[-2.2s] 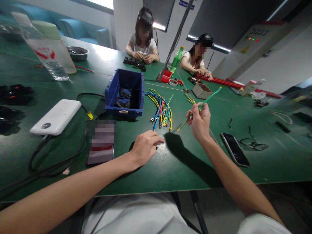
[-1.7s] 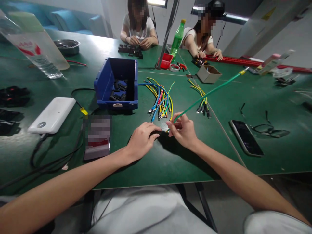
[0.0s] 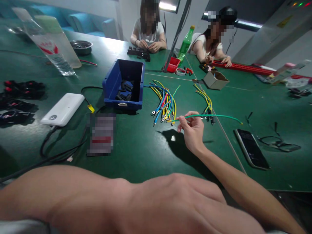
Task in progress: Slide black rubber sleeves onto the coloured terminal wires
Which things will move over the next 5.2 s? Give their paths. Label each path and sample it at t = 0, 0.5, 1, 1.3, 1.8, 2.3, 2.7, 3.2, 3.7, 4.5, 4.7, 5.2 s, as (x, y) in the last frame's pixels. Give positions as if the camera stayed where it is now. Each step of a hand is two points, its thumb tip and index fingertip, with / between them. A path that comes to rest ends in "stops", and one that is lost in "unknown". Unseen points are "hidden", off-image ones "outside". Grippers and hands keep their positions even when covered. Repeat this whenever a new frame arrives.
yellow-green terminal wire: (207, 116) (204, 115) (214, 113) (218, 98) (194, 106) (204, 116) (209, 115) (210, 114) (200, 114) (197, 112) (201, 111) (205, 111)
black rubber sleeve: hidden hidden hidden (160, 133) (159, 131) (155, 125) (158, 127) (158, 129) (160, 129) (162, 129) (163, 129) (165, 128)
right hand: (179, 117)/(186, 117) (178, 117)/(185, 117) (180, 115)/(185, 116) (180, 116)/(181, 115) (176, 119)/(181, 119) (178, 121)/(184, 121) (178, 122)/(182, 122) (176, 125)/(179, 123) (172, 125)/(174, 124) (169, 125)/(172, 124) (170, 124)/(173, 123) (170, 124)/(175, 123)

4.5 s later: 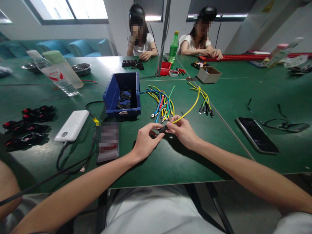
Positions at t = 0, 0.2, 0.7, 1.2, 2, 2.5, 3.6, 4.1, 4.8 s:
yellow-green terminal wire: (192, 108) (195, 106) (199, 106) (202, 105) (196, 105) (198, 95) (211, 89) (204, 93) (202, 90)
black rubber sleeve: (163, 129) (163, 129) (165, 128) (165, 129) (164, 129) (172, 122) (205, 109) (203, 109) (201, 108)
left hand: (164, 134)/(164, 128) (163, 133)/(163, 128) (162, 132)/(163, 128) (161, 133)/(162, 131) (163, 133)/(163, 131) (128, 98)/(130, 96) (130, 107)/(133, 104) stops
right hand: (167, 124)/(171, 123) (168, 123)/(173, 122) (169, 123)/(173, 122) (168, 124)/(173, 123) (166, 128)/(173, 121) (175, 120)/(178, 110) (205, 104)/(205, 100) (205, 107)/(207, 99) (197, 103)/(199, 103)

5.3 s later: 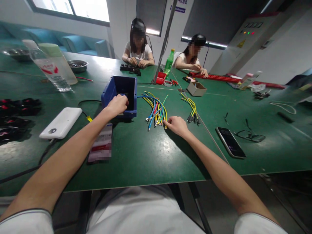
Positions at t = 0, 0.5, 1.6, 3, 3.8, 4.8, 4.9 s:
yellow-green wire with copper tip: (164, 111) (174, 111) (174, 102) (177, 113) (183, 135) (183, 123) (182, 113)
black rubber sleeve: hidden (128, 103) hidden (150, 141) (153, 135) stops
left hand: (126, 106)/(128, 106) (131, 104)/(131, 102) (154, 147)/(155, 146) (149, 142)/(153, 142) (151, 142)/(152, 142) (158, 151)/(156, 155) (158, 148)/(158, 151)
right hand: (165, 122)/(169, 125) (174, 119)/(175, 124) (179, 114)/(180, 114) (157, 134)/(162, 133) (159, 136)/(163, 136) (152, 127)/(160, 127) (153, 128)/(161, 129)

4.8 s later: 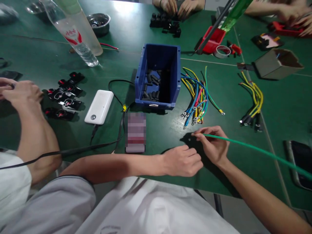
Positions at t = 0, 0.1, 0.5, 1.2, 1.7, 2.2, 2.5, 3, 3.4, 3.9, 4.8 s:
yellow-green wire with copper tip: (256, 149) (260, 133) (253, 132) (263, 135) (267, 133) (276, 142) (276, 146) (272, 155) (258, 142) (254, 144) (246, 139)
black rubber sleeve: (194, 144) (194, 145) (194, 147) (192, 147) (189, 147) (189, 146) (190, 146) (185, 142) (189, 143) (191, 139) (193, 137)
left hand: (198, 164)/(193, 164) (199, 160)/(196, 161) (199, 152)/(198, 149) (197, 149)/(196, 147) (196, 151)/(196, 148) (195, 150)/(196, 147) (195, 149)/(196, 146) (191, 145)/(191, 142) (195, 148)/(194, 143) (191, 142)/(188, 135) (192, 141)/(188, 135)
right hand: (195, 134)/(205, 135) (197, 136)/(206, 138) (206, 138)/(212, 140) (209, 145)/(213, 146) (204, 147)/(209, 145) (201, 151)/(209, 147) (203, 148)/(204, 147) (214, 137)/(219, 139) (206, 143)/(217, 146) (206, 141)/(212, 140) (206, 138)/(212, 138)

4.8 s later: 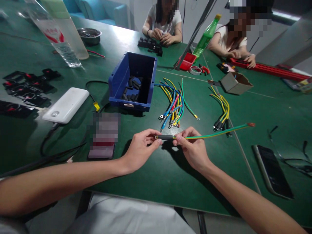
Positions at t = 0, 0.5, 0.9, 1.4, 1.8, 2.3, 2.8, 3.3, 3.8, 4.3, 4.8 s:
yellow-green wire with copper tip: (212, 135) (217, 137) (213, 122) (248, 119) (218, 111) (226, 100) (244, 105) (234, 107) (234, 108) stops
black rubber sleeve: (166, 137) (167, 137) (172, 142) (185, 138) (187, 131) (199, 127) (230, 126) (225, 127) (227, 125) stops
green-yellow terminal wire: (185, 102) (185, 102) (185, 102) (185, 102) (185, 102) (185, 102) (185, 102) (185, 102) (185, 102) (184, 99) (197, 88)
left hand: (163, 141)/(162, 136) (165, 142)/(163, 137) (168, 150)/(168, 145) (152, 103)/(150, 109) unknown
right hand: (177, 137)/(184, 138) (177, 137)/(184, 138) (180, 135)/(184, 133) (188, 132)/(194, 124) (187, 125)/(192, 112) (199, 120)/(211, 104) (232, 120)/(242, 113) (226, 121)/(233, 117) (232, 117)/(236, 119) (195, 114)/(198, 115) (200, 107)/(199, 108)

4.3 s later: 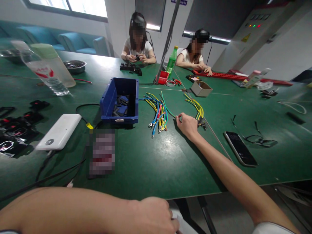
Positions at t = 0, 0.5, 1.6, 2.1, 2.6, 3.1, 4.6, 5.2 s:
green-yellow terminal wire: (166, 107) (173, 98) (186, 121) (189, 123) (194, 123) (196, 122) (189, 127) (190, 128)
black rubber sleeve: hidden hidden (151, 148) (149, 146) (151, 144) (153, 147) (159, 144) (158, 145)
left hand: outside outside (158, 151)/(154, 148) (156, 148)/(153, 147) (155, 146)/(156, 142) stops
right hand: (176, 117)/(179, 118) (178, 111)/(178, 112) (171, 136)/(173, 136) (168, 140)/(173, 137) (168, 140)/(174, 139) (166, 143)/(172, 141) (164, 144)/(169, 142) (163, 145)/(168, 144)

